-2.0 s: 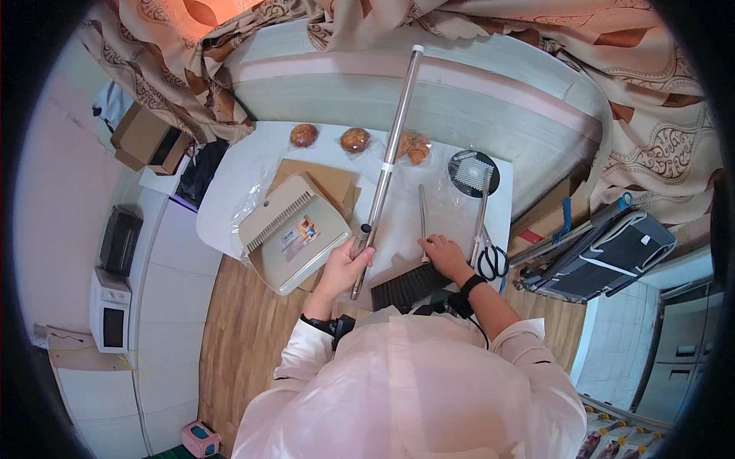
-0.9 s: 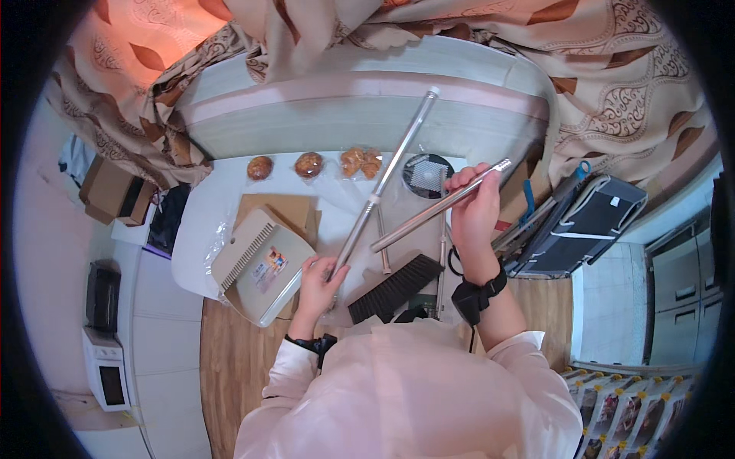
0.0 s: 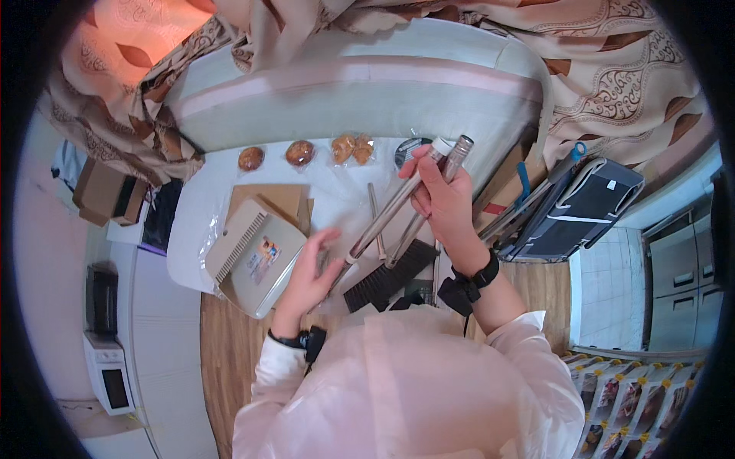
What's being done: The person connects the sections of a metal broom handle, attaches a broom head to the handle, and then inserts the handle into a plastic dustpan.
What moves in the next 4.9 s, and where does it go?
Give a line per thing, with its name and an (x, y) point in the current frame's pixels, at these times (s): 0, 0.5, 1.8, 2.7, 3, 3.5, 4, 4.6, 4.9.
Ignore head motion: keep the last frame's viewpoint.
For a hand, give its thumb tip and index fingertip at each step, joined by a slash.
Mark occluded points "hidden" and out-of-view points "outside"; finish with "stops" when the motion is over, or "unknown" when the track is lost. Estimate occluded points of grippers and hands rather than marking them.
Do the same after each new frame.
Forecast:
long metal pole with white collars: (350, 259) (332, 269) (258, 274) (288, 297) (278, 306) (285, 316) (276, 336) (251, 333) (271, 335)
short threaded metal tube: (427, 207) (434, 208) (411, 240) (452, 193) (464, 201) (455, 228) (451, 263) (431, 303) (436, 296)
left hand: (338, 259)/(333, 230) (361, 219)/(369, 202) (188, 258)/(188, 223) (319, 288)/(317, 256) (326, 294)/(331, 264) (329, 304)/(338, 275) (341, 316)/(338, 327) (328, 333)/(317, 321) (338, 339)/(327, 329)
right hand: (428, 157)/(419, 153) (460, 151)/(432, 154) (388, 246)/(387, 233) (423, 215)/(402, 200) (423, 238)/(402, 225) (412, 260)/(411, 250) (428, 284)/(441, 263) (410, 321)/(427, 308) (408, 315)/(421, 299)

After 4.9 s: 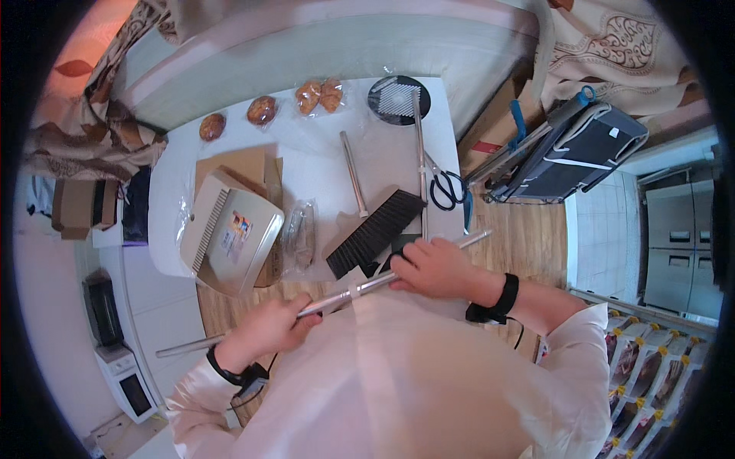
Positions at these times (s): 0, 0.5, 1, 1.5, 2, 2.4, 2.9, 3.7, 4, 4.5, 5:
long metal pole with white collars: (250, 330) (269, 338) (222, 316) (198, 281) (257, 298) (246, 324) (238, 296) (236, 339) (235, 301) (251, 251) (282, 237)
short threaded metal tube: (425, 264) (418, 285) (422, 297) (353, 109) (388, 116) (427, 101) (345, 94) (106, 211) (100, 150) (141, 68) outside
clear plastic bag: (300, 236) (300, 236) (300, 236) (300, 236) (300, 236) (300, 236) (300, 236) (309, 228) (314, 199) (300, 208) (292, 229)
beige L-shaped plastic handle: (304, 238) (304, 238) (304, 238) (304, 238) (304, 238) (304, 238) (304, 238) (317, 229) (304, 197) (291, 194) hidden
straight beige plastic grip: (293, 238) (293, 238) (293, 238) (293, 238) (293, 238) (293, 238) (293, 238) (302, 226) (319, 202) (313, 212) hidden
left hand: (321, 323)/(309, 312) (321, 333)/(307, 325) (297, 324)/(283, 315) (255, 228)/(238, 230) (309, 247)/(301, 240) (295, 275)/(282, 272) (248, 293)/(242, 294) (235, 331)/(242, 329) (240, 282)/(245, 292) (272, 234)/(261, 217) (310, 240)/(293, 226)
right hand: (394, 288)/(407, 269) (387, 311)/(406, 292) (390, 318)/(398, 300) (486, 216)/(480, 206) (325, 179)/(315, 185) (377, 139)/(364, 159) (381, 188)/(379, 188) (326, 206)/(330, 204) (353, 167)/(348, 168) (360, 190)/(357, 164) (337, 220)/(320, 187)

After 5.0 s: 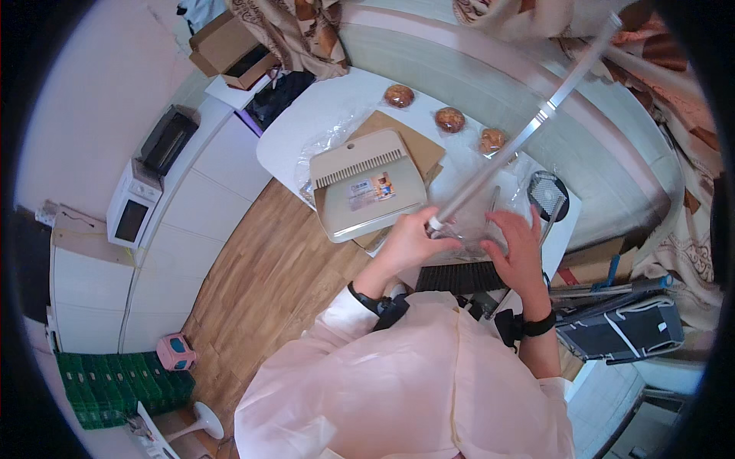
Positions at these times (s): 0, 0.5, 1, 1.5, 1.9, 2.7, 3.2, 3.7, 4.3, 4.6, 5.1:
long metal pole with white collars: (435, 223) (448, 236) (437, 210) (446, 219) (449, 204) (456, 218) (449, 217) (453, 223) (444, 202) (407, 176) (421, 189)
short threaded metal tube: (586, 62) (635, 170) (554, 65) (636, 135) (576, 70) (663, 138) (666, 132) (656, 116) (522, 35) (514, 20) outside
clear plastic bag: (465, 224) (464, 245) (456, 244) (462, 248) (467, 256) (455, 257) (477, 249) (482, 264) (470, 265) (466, 228) (451, 218)
beige L-shaped plastic handle: hidden hidden hidden hidden (469, 266) (454, 263) (479, 257) (482, 270) (475, 281) (464, 225) (452, 218)
left hand: (455, 242)/(448, 222) (457, 243)/(450, 237) (449, 223)/(448, 222) (459, 230)/(457, 227) (464, 215)/(461, 212) (461, 231)/(464, 227) (465, 233)/(467, 230) (467, 237)/(468, 236) (458, 215)/(460, 216) (426, 178)/(429, 180) (437, 190)/(437, 194)
right hand: (486, 244)/(495, 213) (474, 240)/(472, 231) (469, 233)/(470, 231) (470, 227)/(468, 221) (481, 217)/(481, 223) (476, 238)/(470, 231) (482, 219)/(481, 213) (478, 241)/(481, 240) (480, 257)/(482, 251) (536, 269)/(536, 273) (506, 252)/(506, 240)

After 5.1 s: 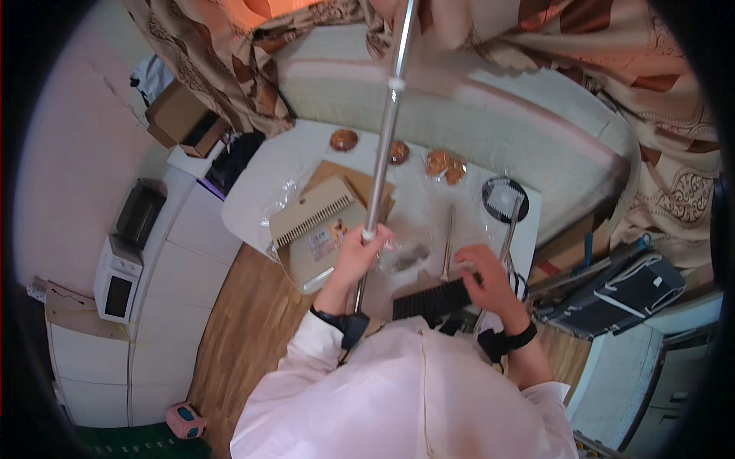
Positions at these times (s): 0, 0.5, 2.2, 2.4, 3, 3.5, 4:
long metal pole with white collars: (369, 234) (352, 274) (358, 284) (366, 284) (337, 299) (324, 317) (318, 333)
short threaded metal tube: (408, 29) (351, 44) (453, 162) (463, 193) (472, 185) (461, 213) (455, 278)
clear plastic bag: (402, 255) (382, 286) (400, 283) stops
beige L-shaped plastic handle: (404, 255) hidden (484, 269) (481, 268) (499, 275) (512, 270) (524, 251)
left hand: (384, 232)/(385, 235) (369, 270)/(369, 273) (367, 290)/(362, 279) (370, 287)/(370, 271) (349, 299)/(343, 291) (335, 315)/(328, 308) (312, 334)/(308, 325)
right hand: (464, 273)/(460, 262) (401, 277)/(391, 269) (494, 253)/(493, 249) (493, 253)/(492, 250) (518, 264)/(505, 262) (526, 259)/(516, 254) (523, 244)/(514, 226)

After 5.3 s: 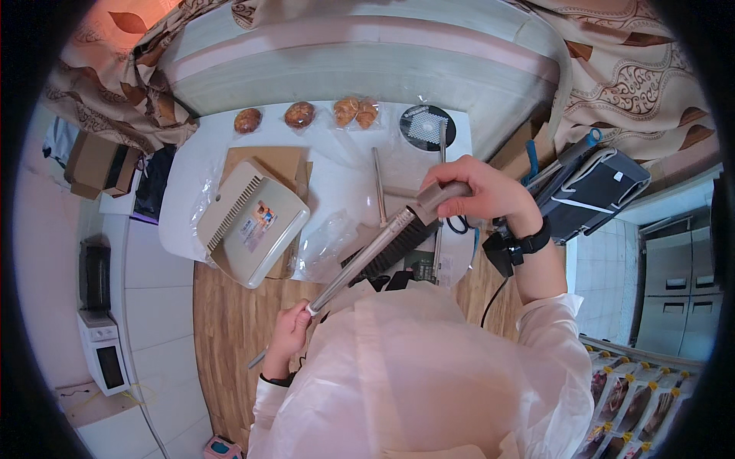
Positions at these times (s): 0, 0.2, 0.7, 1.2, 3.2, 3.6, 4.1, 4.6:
long metal pole with white collars: (276, 345) (270, 339) (259, 339) (241, 341) (199, 317) (193, 323) (237, 338) (224, 317)
short threaded metal tube: (367, 256) (365, 260) (360, 262) (353, 266) (365, 241) (363, 237) (369, 284) (368, 282)
beige L-shaped plastic handle: (440, 196) (440, 195) (432, 202) (429, 203) (481, 181) (482, 182) (455, 237) (451, 250)
left hand: (309, 310)/(310, 317) (309, 309)/(307, 315) (307, 307)/(303, 310) (296, 309)/(289, 312) (280, 299)/(267, 292) (288, 286)/(266, 279) (316, 316)/(308, 311) (319, 307)/(312, 297)
right hand: (437, 214)/(426, 198) (437, 208)/(425, 195) (427, 220)/(421, 202) (426, 220)/(428, 201) (471, 188)/(473, 167) (484, 154)/(478, 170) (451, 255)/(450, 232) (446, 269)/(450, 253)

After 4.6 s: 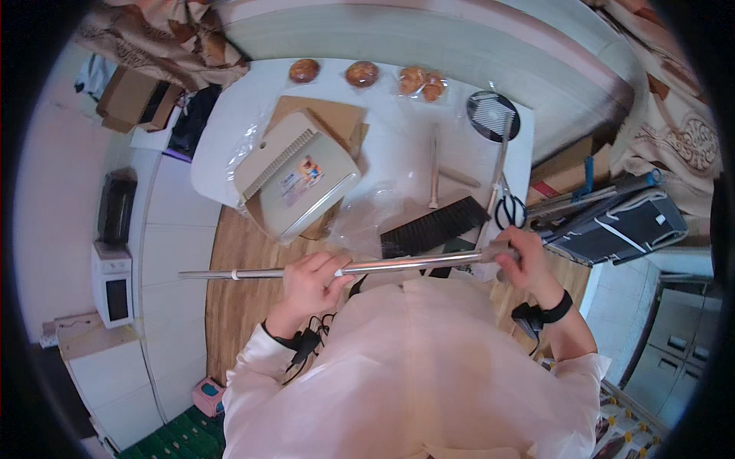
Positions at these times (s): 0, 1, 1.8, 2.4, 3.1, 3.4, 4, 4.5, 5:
long metal pole with white collars: (250, 274) (243, 278) (246, 281) (215, 256) (222, 262) (218, 261) (224, 255) (215, 257) (201, 256)
short threaded metal tube: (411, 264) (403, 241) (393, 243) (380, 221) (394, 229) (396, 229) (418, 224) (421, 237) (433, 238)
beige L-shaped plastic handle: (501, 250) (492, 212) (524, 250) (505, 182) (535, 228) (519, 224) (538, 209) (545, 232) (561, 238)
left hand: (354, 279)/(348, 268) (333, 265)/(328, 258) (332, 266)/(322, 267) (324, 236)/(301, 231) (333, 260)/(321, 225) (334, 262)/(329, 232) (332, 244)/(322, 229) (324, 255)/(314, 240) (328, 259)/(308, 242)
right hand: (492, 268)/(499, 252) (482, 225)/(492, 210) (508, 235)/(497, 211) (480, 187)/(479, 192) (513, 227)/(501, 220) (529, 223)/(505, 214) (522, 226)/(513, 196) (521, 240)/(521, 215) (532, 242)/(537, 219)

